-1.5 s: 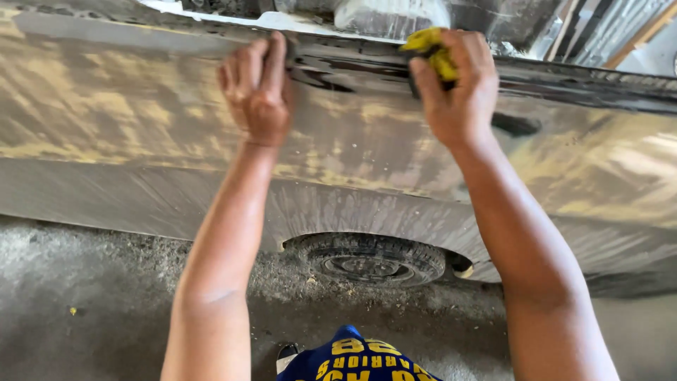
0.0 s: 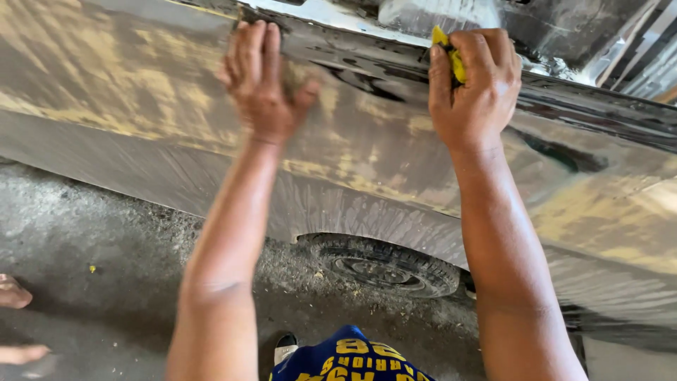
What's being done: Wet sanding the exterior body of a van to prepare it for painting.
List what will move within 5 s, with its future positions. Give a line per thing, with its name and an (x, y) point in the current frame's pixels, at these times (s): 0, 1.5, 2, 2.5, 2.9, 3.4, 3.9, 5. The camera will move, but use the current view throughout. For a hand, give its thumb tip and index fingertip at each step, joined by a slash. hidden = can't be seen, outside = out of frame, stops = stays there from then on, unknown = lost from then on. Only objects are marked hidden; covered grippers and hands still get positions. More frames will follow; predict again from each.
small dark folded sandpaper: (257, 23) (332, 57) (317, 51) (341, 55) (344, 59) (358, 61) (362, 63) (394, 73)
yellow rag bunched with dark pad: (451, 55) (412, 50) (416, 45) (427, 55) (434, 58) stops
left hand: (323, 77)/(282, 29) (354, 135)/(333, 64) (347, 129)/(330, 61) (363, 125)/(352, 61) (376, 140)/(354, 62) (390, 128)/(362, 61) (387, 150)/(372, 78) (399, 161)/(393, 79)
right hand: (446, 53)/(454, 49) (406, 42)/(411, 41) (408, 34)/(418, 38) (423, 48)/(427, 48) (430, 47)/(436, 49) (419, 42)/(430, 46) (422, 46)/(429, 51) (424, 47)/(433, 50)

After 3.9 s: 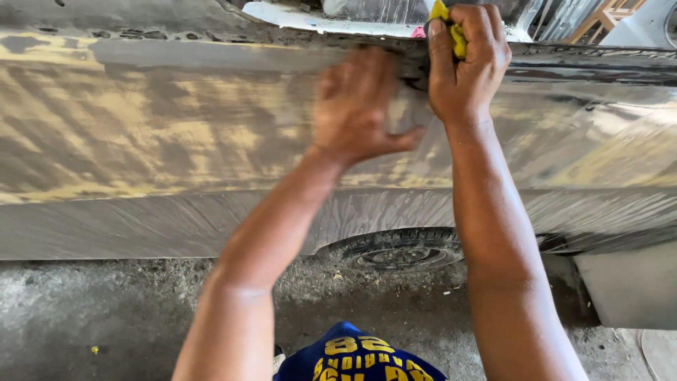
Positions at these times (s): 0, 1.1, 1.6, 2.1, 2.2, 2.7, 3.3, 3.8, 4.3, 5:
small dark folded sandpaper: (372, 51) (406, 55) (400, 54) (403, 59) (363, 61) (341, 58) (243, 38) (238, 26) (271, 31) (382, 47)
yellow rag bunched with dark pad: (452, 32) (454, 32) (441, 31) (448, 35) (451, 40) (447, 40) (430, 57) (424, 66) (428, 71) (440, 68)
left hand: (417, 136)/(385, 64) (429, 144)/(404, 61) (427, 143)/(400, 66) (419, 141)/(396, 69) (395, 140)/(372, 67) (379, 135)/(363, 67) (309, 85)/(261, 32) (307, 71)/(262, 20) (342, 81)/(304, 27) (389, 101)/(373, 42)
right hand: (441, 19)/(450, 23) (444, 20)/(454, 22) (434, 21)/(444, 21) (438, 23)/(447, 20) (439, 26)/(448, 23) (439, 27)/(446, 26) (426, 45)/(427, 28) (419, 70)/(426, 53) (423, 69)/(431, 51) (438, 63)/(447, 45)

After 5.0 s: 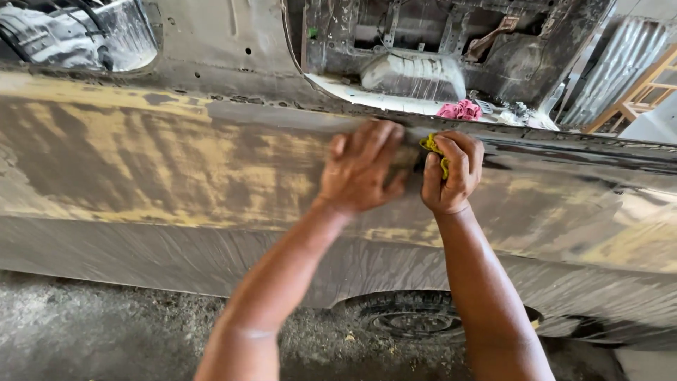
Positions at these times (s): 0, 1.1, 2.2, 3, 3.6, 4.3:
small dark folded sandpaper: (391, 132) (365, 122) (287, 105) (387, 119) (381, 123) (345, 120)
yellow rag bunched with dark pad: (434, 155) (433, 154) (439, 146) (433, 145) (458, 118) (458, 119)
left hand: (396, 175)/(384, 128) (377, 156)/(373, 122) (323, 133)/(322, 105) (403, 152)/(394, 119) (399, 164)/(388, 120) (370, 144)/(348, 111)
right hand: (432, 151)/(439, 138) (433, 152)/(438, 138) (440, 146)/(445, 132) (438, 145)/(442, 130) (458, 112)/(459, 108) (459, 113)/(461, 104)

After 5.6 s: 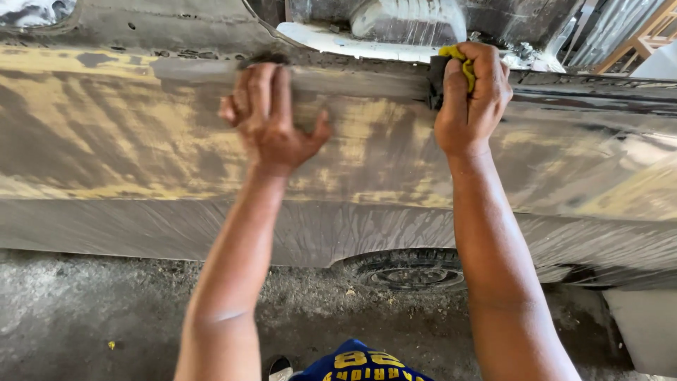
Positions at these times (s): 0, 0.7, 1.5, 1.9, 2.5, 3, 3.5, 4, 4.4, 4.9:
small dark folded sandpaper: (267, 65) (395, 88) (264, 91) (368, 82) (302, 77) (369, 86) (347, 76) (173, 80) (150, 77) (375, 75)
yellow rag bunched with dark pad: (452, 72) (449, 74) (454, 76) (454, 73) (465, 72) (492, 60) (463, 75) (379, 83) (323, 87) (512, 68)
left hand: (328, 103)/(299, 64) (417, 151)/(399, 100) (328, 130)/(299, 86) (393, 149)/(383, 86) (357, 139)/(332, 78) (404, 144)/(394, 88) (380, 140)/(363, 81) (227, 117)/(173, 81) (233, 115)/(168, 80) (406, 146)/(399, 83)
right hand: (456, 66)/(455, 55) (453, 67)/(452, 57) (463, 65)/(462, 54) (462, 66)/(460, 53) (477, 60)/(472, 53) (506, 49)/(502, 46) (464, 69)/(474, 52) (217, 51)/(202, 49) (319, 68)/(318, 66) (511, 43)/(511, 65)

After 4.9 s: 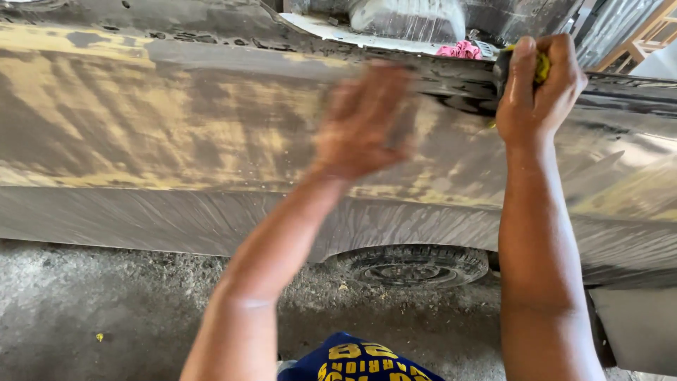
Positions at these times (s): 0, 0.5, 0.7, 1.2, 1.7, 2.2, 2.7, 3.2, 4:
small dark folded sandpaper: (389, 70) (421, 81) (199, 57) (222, 57) (221, 56) (102, 38) (283, 42) (571, 255) outside
yellow rag bunched with dark pad: (524, 68) (513, 76) (515, 78) (525, 89) (375, 67) (138, 32) (500, 115) (549, 309) outside
left hand: (417, 141)/(412, 78) (442, 152)/(428, 87) (284, 103)/(240, 52) (295, 112)/(258, 54) (271, 114)/(240, 56) (125, 67)/(120, 42) (287, 67)/(295, 46) (567, 238)/(582, 235) outside
right hand: (524, 43)/(522, 64) (514, 58)/(510, 66) (517, 60)/(516, 69) (522, 64)/(527, 72) (357, 53)/(377, 57) (155, 38)/(175, 30) (493, 93)/(498, 112) (548, 290)/(564, 265) outside

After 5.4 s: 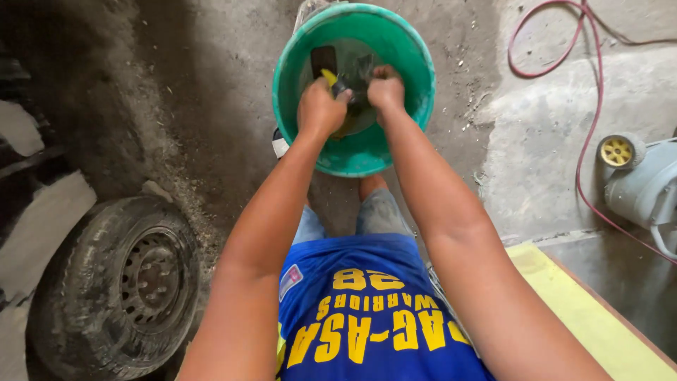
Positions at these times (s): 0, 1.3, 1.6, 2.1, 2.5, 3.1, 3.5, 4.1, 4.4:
small dark folded sandpaper: (369, 72) (376, 89) (382, 87) (388, 96) (392, 103) (398, 113) (400, 127) (406, 105) (384, 127)
yellow rag bunched with dark pad: (334, 83) (377, 74) stops
yellow-backed sandpaper sheet: hidden (345, 86) (355, 76) (364, 79) (365, 96) (377, 152) (379, 168) (359, 126) (365, 151)
left hand: (350, 90)/(331, 89) (338, 116)/(331, 102) (340, 109)/(335, 103) (352, 103)/(348, 89) (356, 97)/(348, 79) (370, 149)/(374, 145) (377, 175)/(384, 152) (346, 104)/(353, 109) (356, 110)/(363, 108)
right hand: (369, 77)/(372, 74) (390, 89)/(394, 77) (389, 91)/(395, 78) (379, 85)/(375, 83) (377, 99)/(379, 93) (397, 118)/(397, 107) (399, 127)/(401, 116) (405, 107)/(402, 101) (369, 124)/(385, 114)

